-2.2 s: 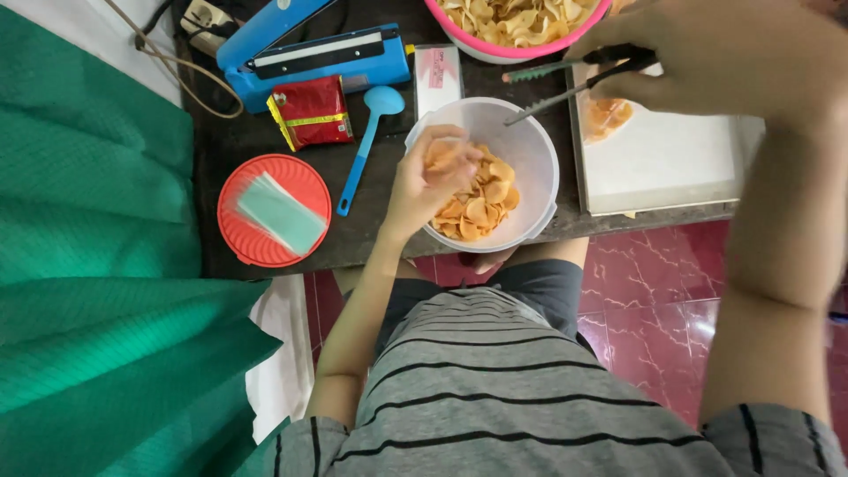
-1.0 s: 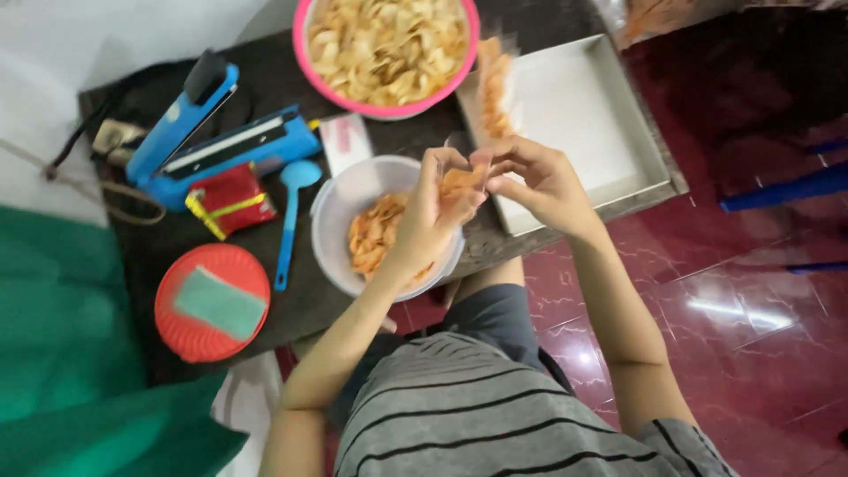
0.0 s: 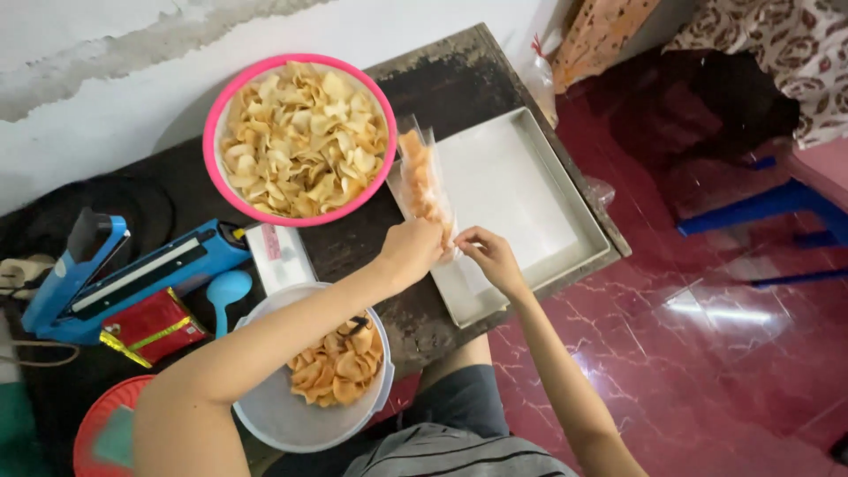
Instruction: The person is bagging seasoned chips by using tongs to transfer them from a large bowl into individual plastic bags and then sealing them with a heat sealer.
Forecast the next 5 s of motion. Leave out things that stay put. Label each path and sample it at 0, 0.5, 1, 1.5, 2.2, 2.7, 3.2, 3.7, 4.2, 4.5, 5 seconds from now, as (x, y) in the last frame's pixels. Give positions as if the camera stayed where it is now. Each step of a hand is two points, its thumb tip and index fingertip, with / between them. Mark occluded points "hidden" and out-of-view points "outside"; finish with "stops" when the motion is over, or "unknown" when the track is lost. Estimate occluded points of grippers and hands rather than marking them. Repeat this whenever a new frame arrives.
small clear bag filled with orange chips: (441, 238) (225, 406) stops
single empty clear plastic bag: hidden hidden hidden hidden hidden hidden (114, 442) (119, 440) (102, 454) (79, 472) outside
stack of clear plastic bags: (117, 436) (117, 436) (117, 436) (117, 436) (117, 436) (130, 444) (128, 450) (130, 447) (104, 461) outside outside
left hand: (442, 250)/(432, 250) (444, 264)/(416, 246) (420, 365)/(439, 297) outside outside (143, 453)/(79, 472) (116, 457)/(112, 454) (131, 439)/(133, 450) (110, 453)/(59, 466) (87, 476)/outside outside
right hand: (460, 246)/(456, 243) (474, 241)/(475, 228) (407, 340)/(392, 325) (83, 462)/(58, 407) (94, 468)/(53, 447) (149, 439)/(124, 402) (133, 442)/(135, 425) (112, 429)/(117, 424) (101, 421)/(98, 421) (87, 434)/(85, 435) outside

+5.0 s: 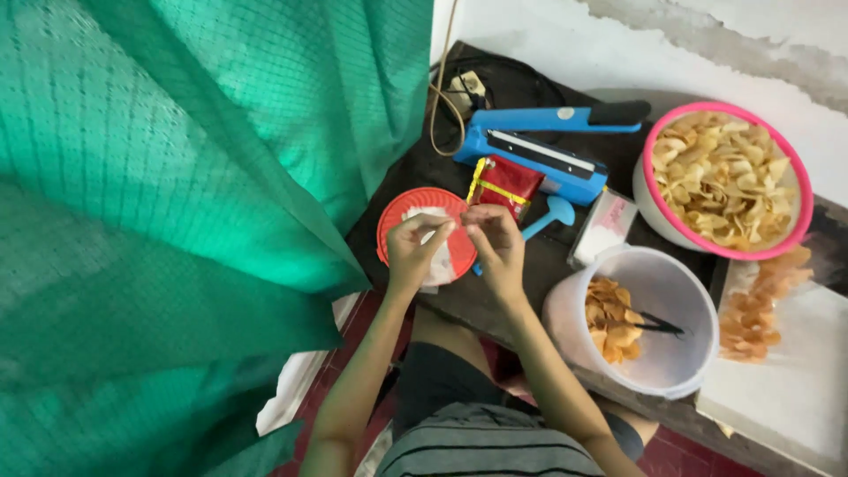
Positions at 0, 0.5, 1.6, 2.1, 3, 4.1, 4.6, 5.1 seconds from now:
single empty clear plastic bag: (453, 231) (582, 276) (650, 327) (644, 348) (639, 341) (652, 352) (656, 367) (643, 366)
left hand: (456, 228)/(450, 223) (579, 269)/(578, 255) (647, 328)/(639, 321) (645, 350)/(645, 342) (628, 348)/(653, 317) (663, 356)/(678, 339) (687, 400)/(685, 337) (682, 384)/(681, 353)
right hand: (466, 225)/(472, 211) (590, 278)/(594, 276) (651, 330)/(663, 333) (666, 368)/(664, 358) (664, 369)/(652, 365) (682, 370)/(687, 384) (686, 384)/(676, 395) (677, 388)/(690, 400)

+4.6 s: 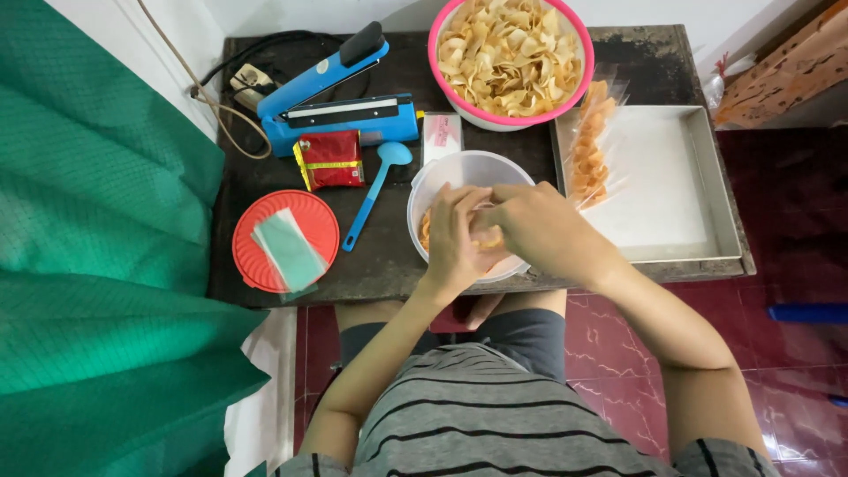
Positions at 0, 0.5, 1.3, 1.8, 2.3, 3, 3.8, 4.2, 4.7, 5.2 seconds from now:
metal tongs with black handle: (508, 206) (508, 206) (508, 206) (508, 206) (508, 206) hidden hidden (491, 217) (541, 138) (522, 153)
single empty clear plastic bag: (482, 228) (469, 233) (469, 234) (470, 230) (464, 215) (453, 204) (451, 204) (449, 204) (442, 200) (448, 195)
large pale orange chip: hidden hidden hidden hidden hidden hidden hidden hidden (487, 152) (469, 175)
left hand: (524, 238)/(488, 190) (505, 229)/(493, 205) (515, 245)/(489, 195) (503, 225)/(490, 206) (489, 216)/(482, 206) (478, 205)/(467, 191) (478, 204)/(467, 190) (474, 204)/(463, 190) (467, 207)/(452, 185) (475, 216)/(463, 179)
right hand: (506, 227)/(504, 240) (496, 235)/(512, 238) (486, 247)/(493, 237) (485, 237)/(502, 239) (492, 202)/(490, 199) (502, 232)/(483, 215) (504, 228)/(506, 230) (514, 210)/(515, 218) (569, 151)/(551, 133) (560, 162)/(537, 143)

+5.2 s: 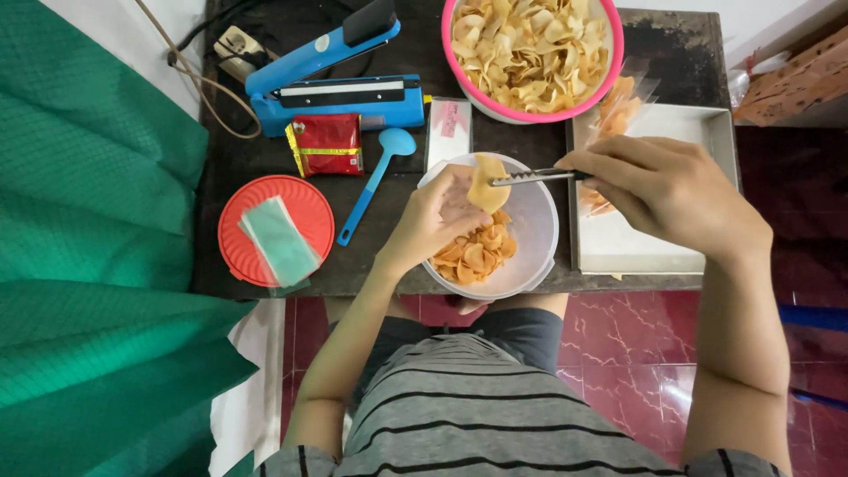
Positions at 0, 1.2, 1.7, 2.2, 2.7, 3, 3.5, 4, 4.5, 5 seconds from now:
metal tongs with black handle: (556, 175) (572, 191) (569, 199) (554, 199) (539, 196) (534, 192) (544, 187) (506, 232) (526, 167) (505, 169)
single empty clear plastic bag: (458, 199) (477, 217) (480, 219) (481, 215) (480, 207) (478, 206) (466, 203) (450, 203) (458, 207) (478, 209)
large pale orange chip: (488, 184) (507, 198) (505, 204) (495, 198) (485, 184) (475, 183) (490, 177) (469, 237) hidden hidden
left hand: (486, 223)/(477, 182) (489, 233)/(505, 186) (488, 234)/(505, 202) (486, 234)/(506, 198) (488, 222)/(500, 179) (486, 219)/(499, 179) (478, 201)/(479, 167) (467, 199)/(454, 160) (477, 204)/(466, 163) (509, 237)/(482, 167)
right hand: (593, 180)/(570, 157) (625, 187)/(590, 170) (625, 195)/(585, 180) (608, 201)/(563, 178) (583, 206)/(553, 176) (556, 211)/(548, 179) (571, 193)/(560, 176) (530, 226)/(522, 228) (516, 198)/(519, 169) (479, 208)/(500, 184)

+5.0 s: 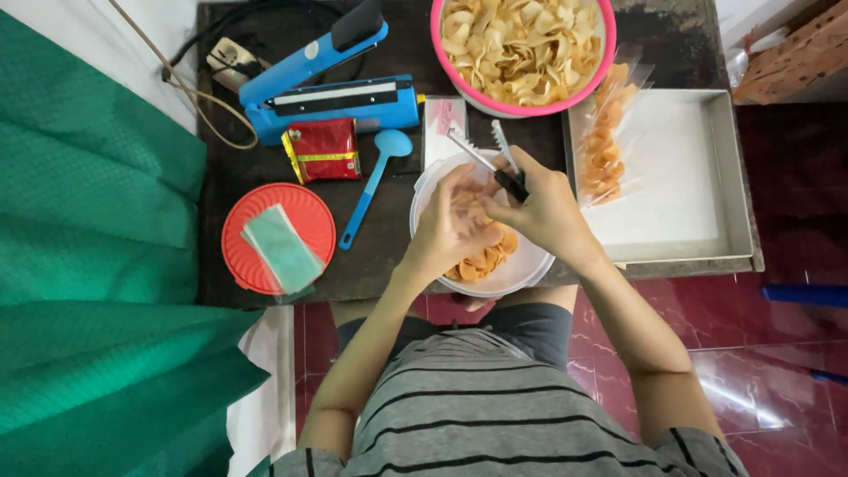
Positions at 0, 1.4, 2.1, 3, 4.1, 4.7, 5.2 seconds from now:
metal tongs with black handle: (497, 166) (499, 230) (511, 226) (543, 222) (513, 191) (541, 191) (534, 181)
single empty clear plastic bag: (473, 207) (462, 214) (469, 228) (456, 217) (466, 207) (471, 201) (477, 200)
left hand: (505, 233)/(474, 165) (489, 220)/(472, 194) (478, 217)/(465, 188) (487, 216)/(468, 203) (477, 207)/(465, 154) (484, 209)/(477, 186) (484, 206)/(487, 182)
right hand: (474, 205)/(493, 180) (496, 229)/(499, 214) (496, 246)/(491, 225) (554, 243)/(548, 208) (477, 210)/(499, 187) (496, 202)/(527, 188) (500, 200)/(518, 183)

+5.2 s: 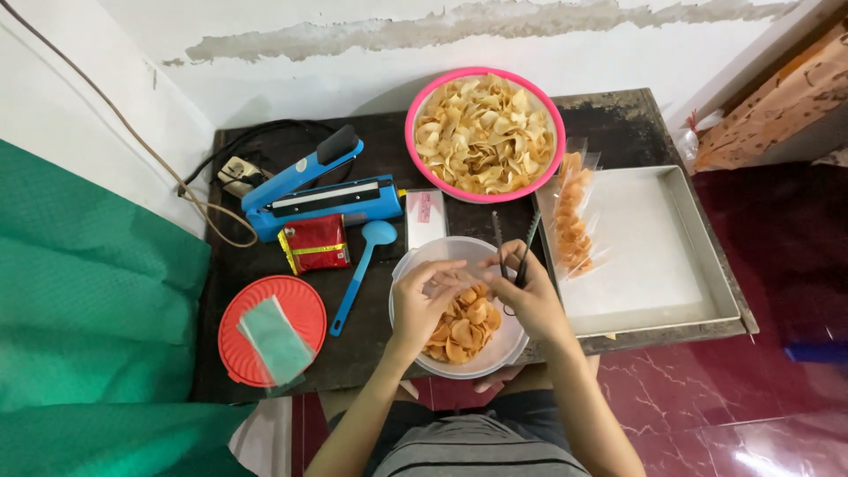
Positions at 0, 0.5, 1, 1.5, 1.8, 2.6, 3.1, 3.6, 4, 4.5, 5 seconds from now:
metal tongs with black handle: (514, 258) (509, 256) (493, 266) (480, 269) (479, 271) (465, 267) (484, 255) (482, 253) (523, 235) (497, 295) hidden
single empty clear plastic bag: (462, 280) (463, 289) (457, 285) (458, 276) (455, 273) (452, 281) (466, 283) (465, 283) (451, 280) (433, 277) (438, 275)
left hand: (470, 285)/(469, 263) (479, 291)/(466, 280) (468, 285)/(459, 277) (456, 284)/(446, 265) (451, 285)/(444, 264) (450, 286)/(443, 257) (495, 315)/(473, 259) (484, 284)/(476, 262) (474, 275)/(466, 267) (459, 272)/(446, 266) (463, 277)/(452, 266)
right hand: (485, 277)/(499, 261) (481, 280)/(497, 260) (477, 287)/(485, 261) (474, 288)/(482, 262) (473, 286)/(483, 259) (463, 296)/(464, 255) (482, 287)/(477, 237) (477, 285)/(478, 233) (534, 246)/(517, 230) (504, 302)/(508, 290) (495, 282)/(502, 291)

